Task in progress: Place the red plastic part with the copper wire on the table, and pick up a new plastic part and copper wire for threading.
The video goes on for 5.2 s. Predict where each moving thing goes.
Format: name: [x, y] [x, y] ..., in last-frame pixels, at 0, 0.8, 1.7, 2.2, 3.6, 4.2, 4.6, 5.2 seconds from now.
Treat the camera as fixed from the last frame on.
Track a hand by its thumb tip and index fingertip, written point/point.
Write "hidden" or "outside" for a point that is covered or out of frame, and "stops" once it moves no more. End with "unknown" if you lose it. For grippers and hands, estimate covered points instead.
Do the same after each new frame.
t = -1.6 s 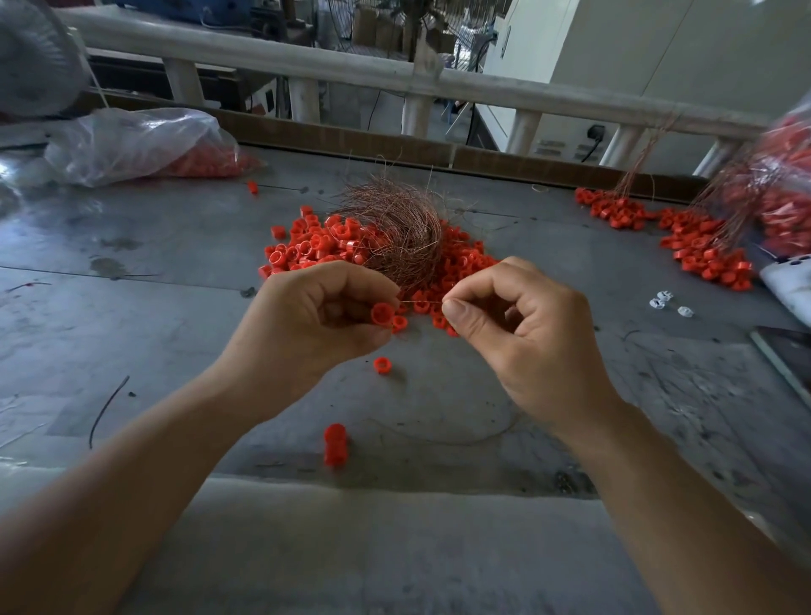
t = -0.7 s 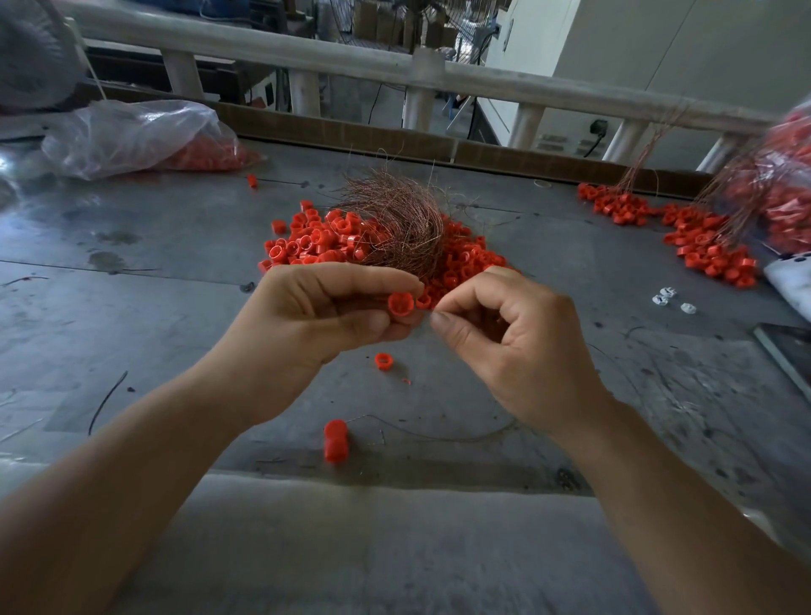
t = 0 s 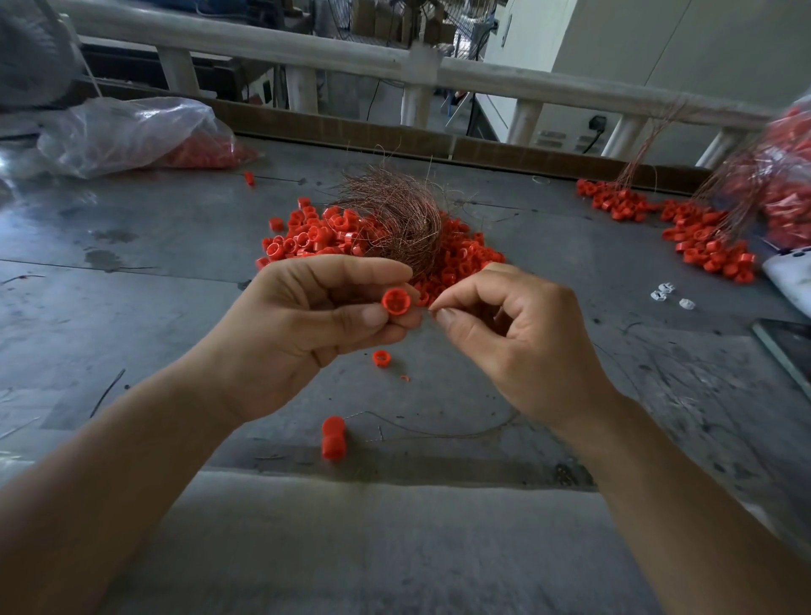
red plastic cap: [395, 301] [397, 305] [397, 313] [396, 322] [404, 337] [413, 351] stops
red plastic insert: [381, 358] [381, 358] [419, 301] [406, 321] [409, 337] hidden hidden hidden
thin copper wire: [424, 308] [423, 334] [439, 384] [445, 396] [457, 403] hidden hidden hidden
left hand: [380, 329]/[413, 282] [382, 326]/[413, 294] [383, 333]/[409, 314] [389, 342]/[412, 316] [395, 359]/[423, 337] [428, 359]/[440, 315] [417, 373]/[434, 296] [402, 347]/[426, 292]
right hand: [433, 311]/[420, 316] [388, 343]/[391, 344] [408, 320]/[411, 286] [397, 335]/[392, 303] [398, 350]/[401, 322] [391, 355]/[389, 351] [388, 359]/[398, 365] [387, 357]/[386, 336]

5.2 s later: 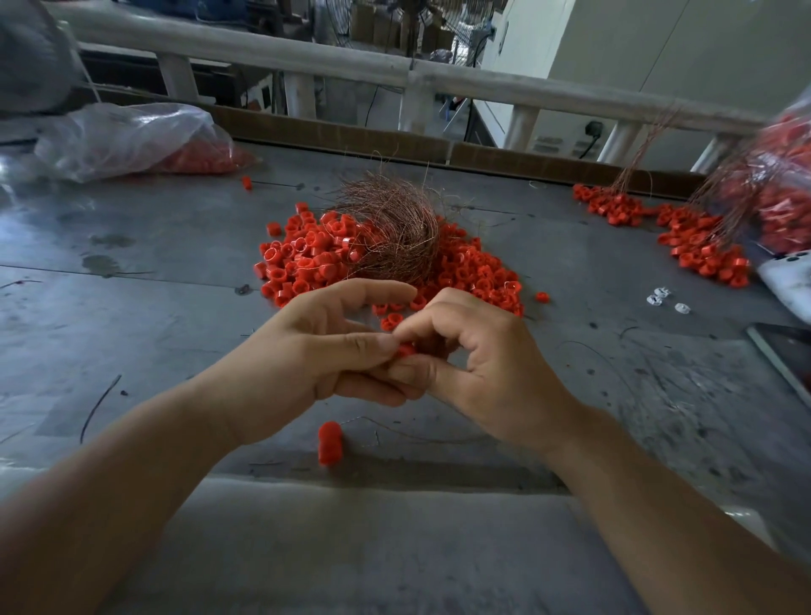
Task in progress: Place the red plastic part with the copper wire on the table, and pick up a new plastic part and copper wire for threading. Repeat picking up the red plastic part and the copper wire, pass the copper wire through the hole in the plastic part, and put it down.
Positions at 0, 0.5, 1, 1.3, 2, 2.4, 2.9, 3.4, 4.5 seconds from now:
red plastic cap: [405, 351] [404, 340] [352, 337] [349, 389] stops
thin copper wire: hidden [437, 378] [410, 347] [404, 393] [423, 416] [463, 446] stops
red plastic cap: hidden hidden hidden hidden [288, 305] [287, 291] [361, 310] [396, 333] [392, 335]
left hand: [398, 352]/[422, 297] [402, 351]/[423, 293] [383, 332]/[372, 326] [338, 281]/[338, 303] [297, 312]/[293, 288] [287, 295]/[296, 278] [369, 316]/[374, 303] [413, 334]/[405, 326] [402, 347]/[407, 330]
right hand: [383, 362]/[382, 341] [404, 335]/[385, 308] [413, 344]/[406, 345] [393, 383]/[388, 384] [391, 396]/[393, 399] [419, 355]/[422, 360] [424, 348]/[425, 350] [428, 317]/[418, 283] [427, 286]/[426, 274]

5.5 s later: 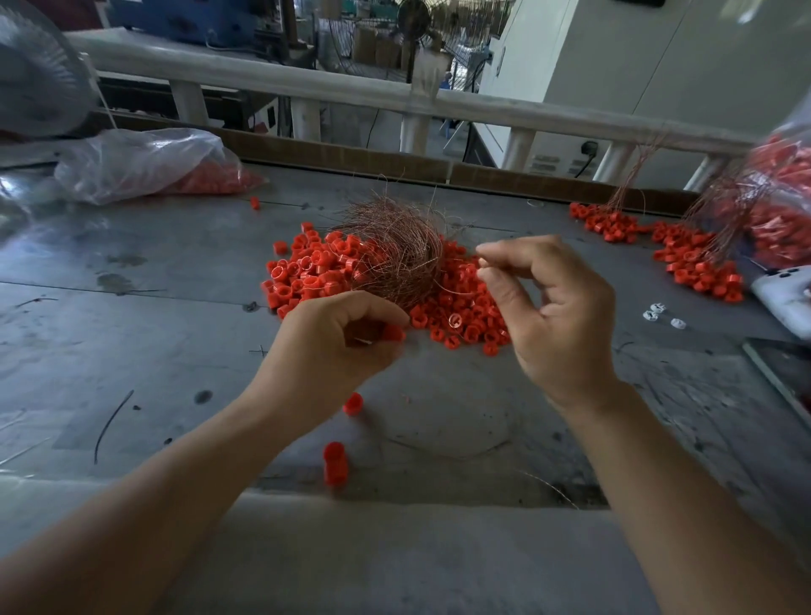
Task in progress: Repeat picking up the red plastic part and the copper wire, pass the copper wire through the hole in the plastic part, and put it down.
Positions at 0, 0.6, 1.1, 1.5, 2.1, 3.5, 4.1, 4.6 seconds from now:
red plastic cap: [393, 334] [398, 326] [406, 322] [408, 325] [412, 325] [412, 337] stops
thin copper wire: [466, 257] [425, 312] [426, 324] [429, 327] [429, 332] [456, 407] [456, 424] [453, 423]
red plastic insert: hidden hidden hidden hidden hidden [458, 333] [457, 312] [440, 317]
left hand: [395, 349]/[411, 326] [408, 354]/[416, 316] [400, 354]/[424, 309] [413, 350]/[429, 294] [418, 355]/[430, 313] [404, 355]/[431, 329] [403, 359]/[434, 327] [402, 355]/[426, 330]
right hand: [482, 260]/[486, 230] [435, 313]/[427, 309] [433, 323]/[426, 324] [438, 325]/[431, 325] [427, 331]/[420, 329] [453, 316]/[452, 328] [451, 306]/[444, 306] [428, 326]/[427, 306]

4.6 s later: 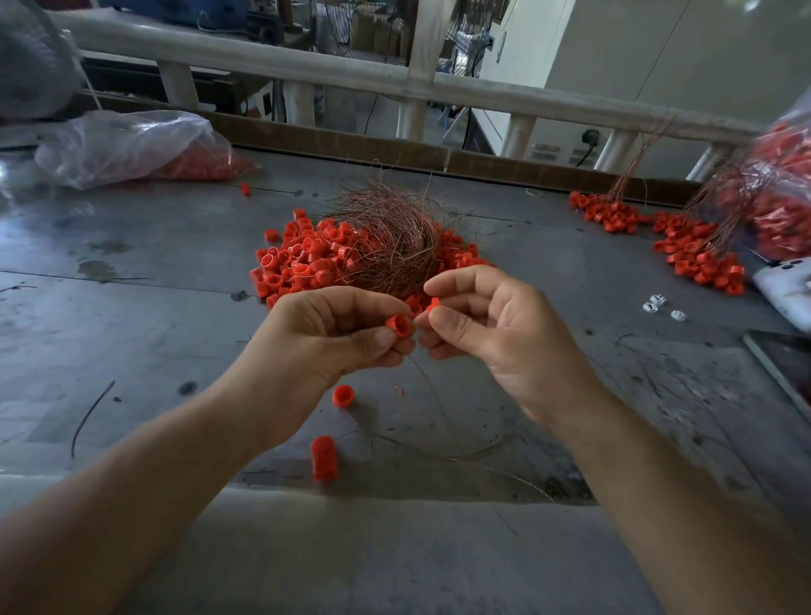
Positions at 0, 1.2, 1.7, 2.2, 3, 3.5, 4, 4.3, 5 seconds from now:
red plastic cap: [399, 326] [400, 336] [399, 346] [402, 354] [412, 365] [391, 350] [368, 334] [360, 458] [360, 458]
thin copper wire: [446, 416] [421, 428] [413, 445] [414, 450] [411, 459] [408, 465] [421, 468] [464, 474] [464, 474]
red plastic insert: [433, 306] [405, 336] [403, 346] [405, 355] hidden hidden hidden hidden hidden
left hand: [393, 345]/[419, 318] [396, 356]/[415, 333] [396, 364]/[420, 347] [397, 373]/[419, 358] [416, 388]/[428, 302] [423, 372]/[431, 311] [368, 343]/[403, 283] [311, 302]/[331, 290] [308, 318]/[311, 294]
right hand: [421, 315]/[420, 294] [395, 345]/[396, 316] [389, 357]/[395, 325] [391, 369]/[397, 344] [393, 373]/[394, 370] [377, 376]/[374, 328] [411, 337]/[412, 338] [392, 388]/[389, 393] [415, 377]/[419, 380]

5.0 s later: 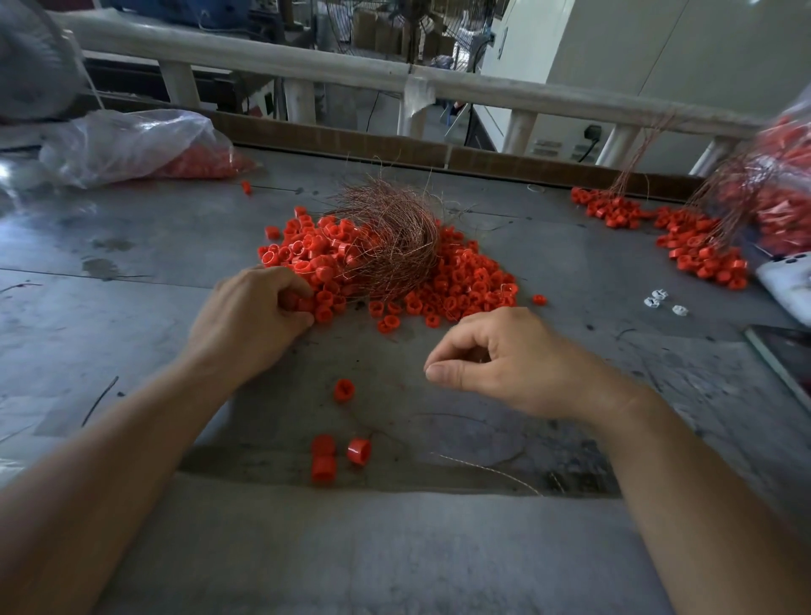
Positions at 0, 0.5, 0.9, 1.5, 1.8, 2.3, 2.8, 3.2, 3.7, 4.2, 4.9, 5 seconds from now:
red plastic cap: [302, 303] [334, 303] [347, 321] [352, 325] [354, 325] [383, 333] [380, 311] [390, 323] [382, 298] [387, 305] stops
thin copper wire: hidden hidden hidden hidden hidden hidden hidden [402, 321] [424, 285] [413, 306] [410, 316] [410, 312]
left hand: [308, 314]/[311, 291] [331, 313]/[340, 303] [350, 326]/[361, 315] [356, 333]/[367, 317] [359, 333]/[370, 320] [390, 346]/[409, 326] [384, 334]/[405, 295] [389, 344]/[407, 321] [365, 319]/[393, 292] [376, 320]/[400, 289] [375, 336]/[412, 298] [376, 331]/[413, 293]
right hand: [413, 372]/[417, 375] [441, 336]/[444, 342] [419, 318]/[414, 278] [428, 296]/[427, 269] [412, 311]/[420, 254] [387, 332]/[365, 297] [405, 324]/[400, 298] [403, 329]/[396, 315] [436, 281]/[433, 295] [412, 301]/[414, 313] [405, 318]/[403, 328] [405, 315]/[405, 322]

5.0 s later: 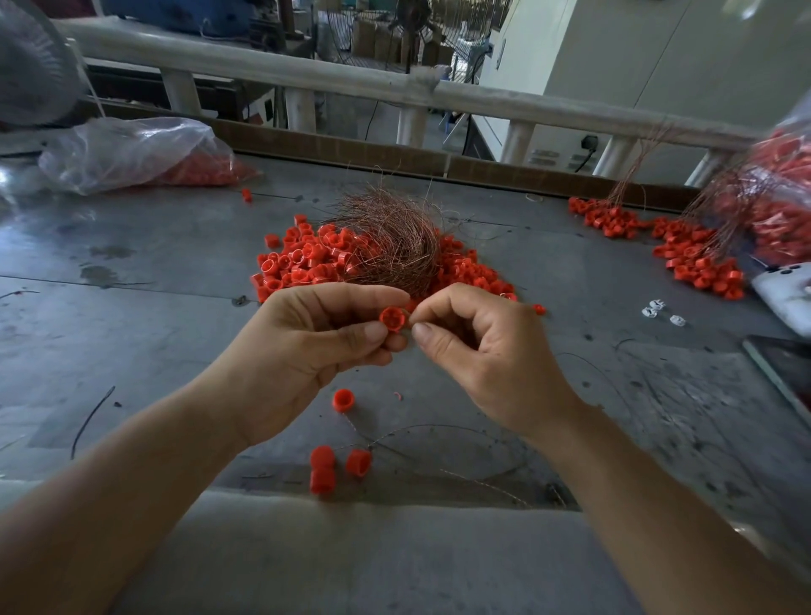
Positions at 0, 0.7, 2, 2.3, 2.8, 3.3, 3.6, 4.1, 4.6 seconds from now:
red plastic cap: [393, 318] [394, 317] [404, 341] [410, 358] [412, 365] [405, 354] [403, 351] [398, 343] [393, 339]
thin copper wire: [411, 323] [415, 325] [429, 356] [487, 366] [476, 413] [464, 402] [462, 402] [456, 392] hidden
red plastic insert: hidden hidden hidden [479, 343] [480, 342] [482, 306] [442, 321] [427, 327] [403, 338]
left hand: [377, 342]/[414, 304] [373, 338]/[408, 308] [393, 360]/[419, 341] [411, 384]/[424, 357] [421, 399]/[424, 366] [395, 371]/[419, 358] [394, 370]/[420, 353] [391, 361]/[416, 344] [392, 358]/[409, 333]
right hand: [406, 326]/[406, 333] [415, 327]/[403, 327] [411, 367]/[435, 341] [495, 300]/[511, 317] [470, 347]/[469, 337] [480, 295]/[465, 302] [438, 318]/[428, 312] [416, 330]/[416, 311] [394, 348]/[393, 324]

